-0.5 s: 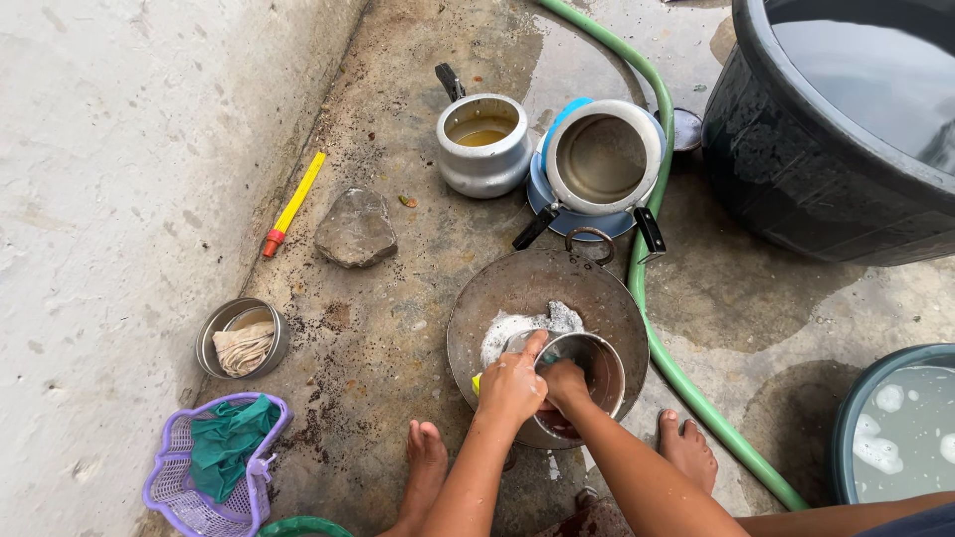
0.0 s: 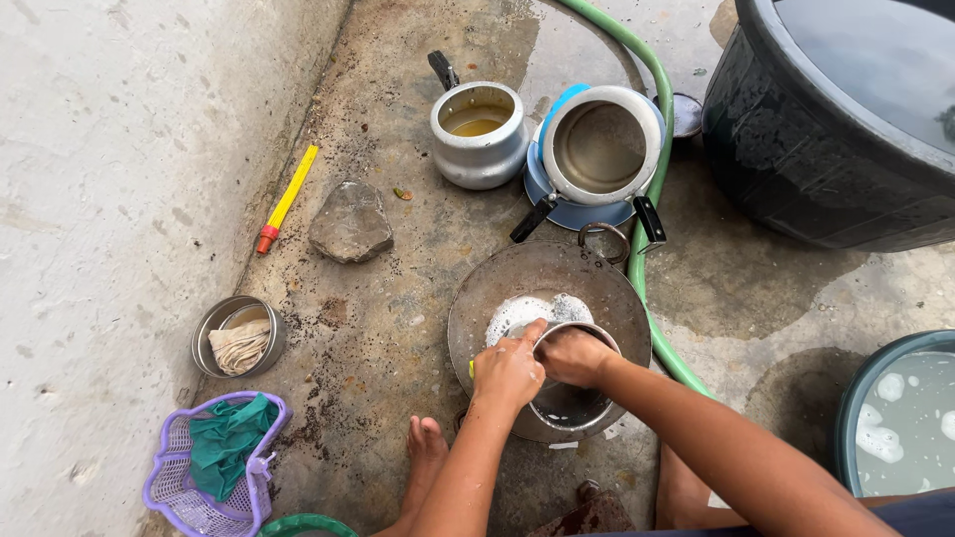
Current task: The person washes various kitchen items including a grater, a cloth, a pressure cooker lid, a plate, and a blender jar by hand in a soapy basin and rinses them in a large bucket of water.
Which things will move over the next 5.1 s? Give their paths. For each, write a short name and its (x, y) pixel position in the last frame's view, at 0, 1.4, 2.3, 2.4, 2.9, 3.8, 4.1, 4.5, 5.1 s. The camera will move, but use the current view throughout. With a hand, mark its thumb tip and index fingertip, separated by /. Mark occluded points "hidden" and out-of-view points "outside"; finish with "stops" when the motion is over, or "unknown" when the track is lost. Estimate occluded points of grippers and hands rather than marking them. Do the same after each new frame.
steel blender jar with yellow handle: (564, 379) (566, 369) (570, 366) (572, 362) (565, 362) (580, 357) (570, 348) (576, 358) (580, 351)
teal scrubbing cloth: hidden (584, 350) (572, 364) (571, 365) (564, 374) (561, 392) (578, 339) (623, 327) (560, 406)
left hand: (524, 362)/(541, 322) (563, 338)/(547, 323) (575, 342)/(569, 325) (578, 345)/(571, 329) (560, 332)/(554, 319) (584, 338)/(574, 318) (568, 330)/(562, 312) (546, 339)/(546, 308) (562, 350)/(577, 313)
right hand: (550, 371)/(550, 366) (555, 387)/(558, 376) (564, 377)/(557, 357) (553, 376)/(553, 353) (561, 351)/(546, 361) (540, 354)/(529, 356) (585, 317)/(581, 321) (574, 350)/(571, 342) (560, 345)/(551, 346)

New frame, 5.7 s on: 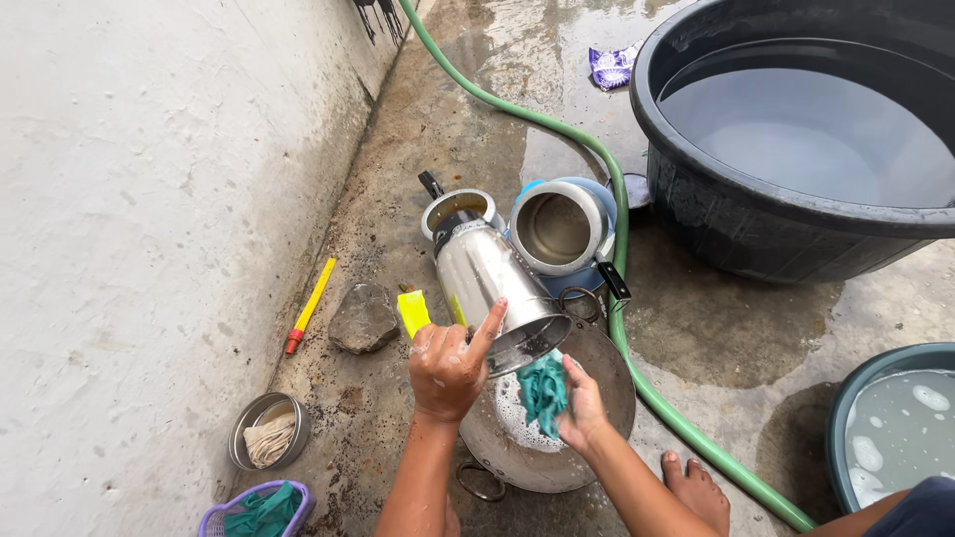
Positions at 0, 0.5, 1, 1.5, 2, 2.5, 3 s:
steel blender jar with yellow handle: (491, 292) (480, 257) (459, 334) (523, 371) (549, 364) (537, 374) (466, 318)
teal scrubbing cloth: (543, 391) (515, 376) (549, 371) (568, 370) (541, 347) (526, 369) (569, 418)
left hand: (468, 338)/(501, 297) (462, 316)/(504, 283) (446, 319)/(460, 289) (510, 350)/(518, 335) (522, 345)/(508, 335) (490, 360)/(499, 325) (454, 339)/(468, 305)
right hand: (564, 354)/(537, 366) (540, 337)/(509, 335) (558, 344)/(539, 348) (508, 387)/(510, 380) (529, 333)/(530, 327) (533, 365)/(528, 357) (591, 364)/(570, 369)

